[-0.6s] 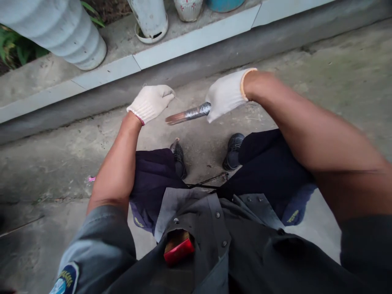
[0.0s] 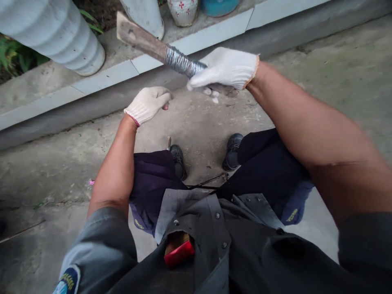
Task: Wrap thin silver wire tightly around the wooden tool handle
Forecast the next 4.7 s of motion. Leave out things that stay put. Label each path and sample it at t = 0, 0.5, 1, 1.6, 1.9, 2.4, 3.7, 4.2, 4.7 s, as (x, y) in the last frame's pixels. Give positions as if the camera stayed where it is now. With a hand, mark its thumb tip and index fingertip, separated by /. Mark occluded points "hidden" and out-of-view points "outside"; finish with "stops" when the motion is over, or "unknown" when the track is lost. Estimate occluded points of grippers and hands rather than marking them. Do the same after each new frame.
wire-wrapped wooden tool handle: (178, 61) (195, 101) (176, 76) (190, 92) (183, 82) (194, 109) (198, 116) (195, 96) (200, 119)
left hand: (169, 98)/(170, 105) (173, 107)/(170, 115) (166, 96)/(168, 103) (171, 104)/(167, 114) (170, 104)/(168, 113) (172, 110)/(168, 118) (177, 118)/(171, 124) (174, 117)/(171, 124) (178, 117)/(168, 123)
right hand: (189, 88)/(198, 91) (204, 108)/(210, 101) (189, 99)/(200, 100) (200, 100)/(206, 94) (192, 99)/(202, 96) (204, 116)/(211, 107) (207, 129)/(216, 116) (207, 112)/(217, 106) (215, 121)/(217, 117)

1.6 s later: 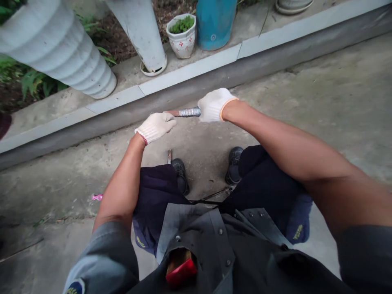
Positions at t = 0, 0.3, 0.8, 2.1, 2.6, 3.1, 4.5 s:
wire-wrapped wooden tool handle: (191, 112) (185, 105) (196, 126) (199, 133) (196, 116) (201, 135) (195, 112)
left hand: (174, 123)/(171, 131) (174, 122)/(171, 130) (175, 128)/(172, 135) (179, 135)/(175, 140) (177, 134)/(174, 140) (181, 134)/(172, 139) (178, 126)/(176, 130)
right hand: (201, 119)/(206, 113) (192, 119)/(202, 115) (205, 132)/(211, 125) (208, 144)/(216, 132) (206, 129)/(215, 124) (215, 136)/(217, 133) (205, 129)/(209, 126)

